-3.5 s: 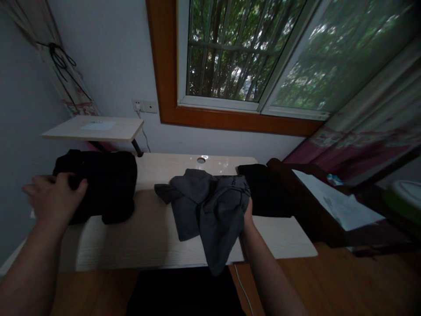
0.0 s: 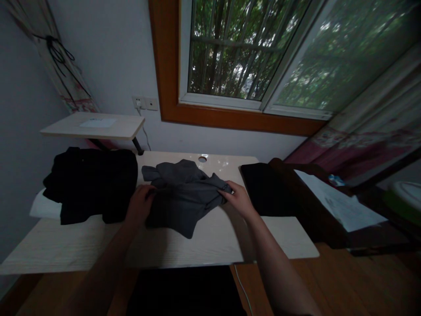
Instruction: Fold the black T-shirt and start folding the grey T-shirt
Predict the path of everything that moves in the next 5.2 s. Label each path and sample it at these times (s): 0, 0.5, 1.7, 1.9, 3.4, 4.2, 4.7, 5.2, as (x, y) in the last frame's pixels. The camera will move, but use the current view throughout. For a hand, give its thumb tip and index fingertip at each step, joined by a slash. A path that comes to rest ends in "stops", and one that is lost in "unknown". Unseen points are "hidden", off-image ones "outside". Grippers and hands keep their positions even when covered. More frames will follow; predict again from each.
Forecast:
grey T-shirt with black lettering: (184, 195) (184, 202) (186, 211) (187, 211) (194, 214) (197, 231) (222, 230) (206, 224)
left hand: (154, 192)/(157, 190) (165, 178)/(165, 171) (162, 215)/(165, 218) (166, 224)/(166, 222) (170, 201)/(172, 188) (193, 230)/(190, 222) (194, 212)/(194, 207) (171, 196)/(169, 198)
right hand: (218, 190)/(220, 189) (218, 191)/(208, 176) (195, 212)/(200, 211) (193, 208)/(198, 212) (247, 193)/(249, 193) (235, 227)/(226, 212) (266, 196)/(257, 186) (239, 195)/(235, 187)

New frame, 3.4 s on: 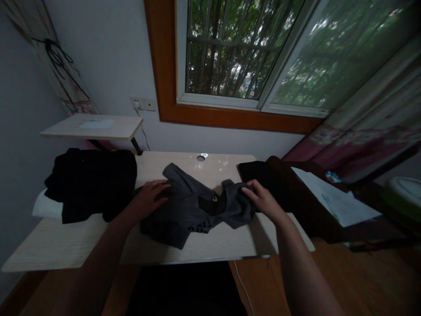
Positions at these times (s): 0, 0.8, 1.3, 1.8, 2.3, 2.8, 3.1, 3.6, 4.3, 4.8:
grey T-shirt with black lettering: (192, 211) (195, 228) (219, 226) (203, 220) (205, 232) (203, 230) (196, 233) (190, 195) (189, 189) (185, 183)
left hand: (168, 199)/(171, 187) (191, 227)/(189, 219) (192, 209)/(192, 204) (170, 193)/(168, 196) (186, 218)/(185, 207) (158, 203)/(162, 191) (145, 215)/(151, 208) (150, 163)/(149, 155) (173, 245)/(181, 221) (174, 211)/(180, 203)
right hand: (243, 190)/(245, 190) (232, 223)/(223, 209) (260, 192)/(252, 183) (235, 192)/(232, 185) (218, 205)/(214, 204) (242, 184)/(239, 175) (242, 199)/(237, 179) (238, 159)/(238, 148) (225, 221)/(225, 220) (204, 210)/(199, 198)

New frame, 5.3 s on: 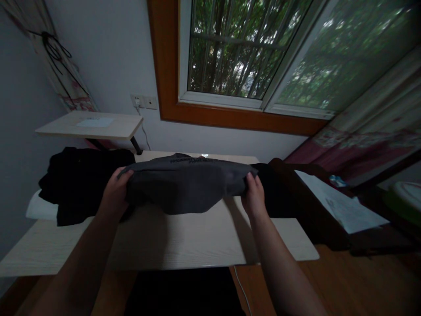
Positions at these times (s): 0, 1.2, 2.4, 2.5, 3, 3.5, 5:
grey T-shirt with black lettering: (187, 183) (182, 188) (191, 220) (191, 220) (185, 231) (184, 230) (181, 227)
left hand: (135, 172)/(135, 168) (170, 220)/(175, 203) (167, 211)/(172, 197) (163, 216)/(169, 199) (150, 246)/(154, 244) (150, 183)/(151, 174) (159, 171)/(159, 169)
right hand: (248, 175)/(243, 170) (239, 188)/(235, 183) (225, 202)/(222, 198) (223, 208)/(222, 205) (224, 231)/(223, 233) (223, 193)/(221, 187) (212, 174)/(211, 169)

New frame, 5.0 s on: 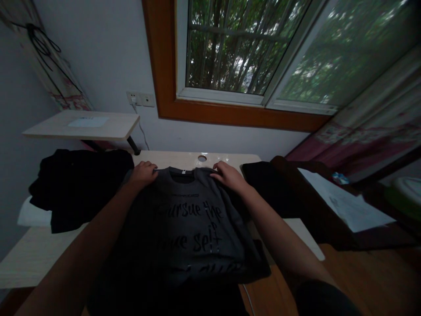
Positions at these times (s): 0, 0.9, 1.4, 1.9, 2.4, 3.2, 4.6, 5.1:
grey T-shirt with black lettering: (182, 230) (183, 228) (187, 229) (186, 229) (186, 228) (187, 223) (186, 225) (184, 226)
left hand: (158, 172)/(158, 169) (151, 171)/(151, 171) (160, 178)/(161, 169) (161, 168)/(160, 171) (162, 168)/(163, 163) (159, 164)/(156, 163) (152, 194)/(157, 191) (126, 206)/(124, 203)
right hand: (213, 175)/(212, 169) (248, 178)/(251, 180) (260, 170)/(261, 172) (205, 179)/(204, 175) (199, 185)/(199, 188) (213, 167)/(215, 163) (214, 183)/(213, 175) (216, 182)/(215, 176)

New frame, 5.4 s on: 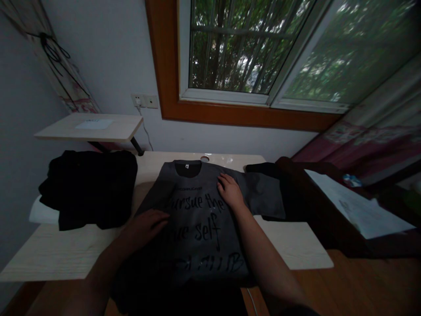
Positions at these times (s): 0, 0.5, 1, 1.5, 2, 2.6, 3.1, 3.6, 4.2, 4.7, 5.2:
grey T-shirt with black lettering: (188, 226) (187, 227) (187, 227) (184, 226) (185, 227) (185, 228) (184, 223) (185, 224) (187, 217) stops
left hand: (164, 221)/(170, 216) (147, 202)/(145, 197) (141, 198)/(134, 203) (105, 182)/(99, 185) (152, 194)/(157, 191) (150, 194)/(150, 185) (151, 185)/(151, 178) (166, 181)/(165, 173) (165, 170)/(163, 163) (165, 172)/(162, 164) (161, 187)/(160, 177)
right hand: (219, 183)/(217, 177) (219, 183)/(217, 177) (219, 183)/(217, 177) (219, 183)/(218, 177) (219, 184)/(217, 177) (226, 189)/(226, 183) (225, 196)/(227, 188) (220, 178)/(223, 172) (219, 168)/(222, 162) (220, 172)/(222, 165) (224, 184)/(223, 176)

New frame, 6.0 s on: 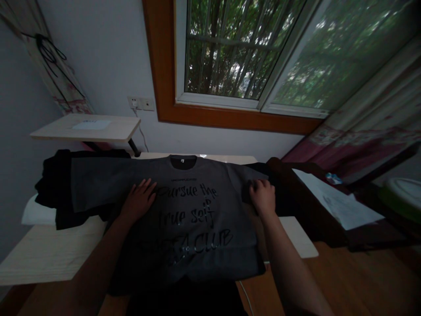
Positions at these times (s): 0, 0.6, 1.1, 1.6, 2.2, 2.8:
right hand: (251, 186)/(252, 180) (259, 178)/(267, 169) (241, 165)/(233, 157) (235, 190)/(230, 183) (242, 198)/(241, 191) (228, 198)/(225, 197)

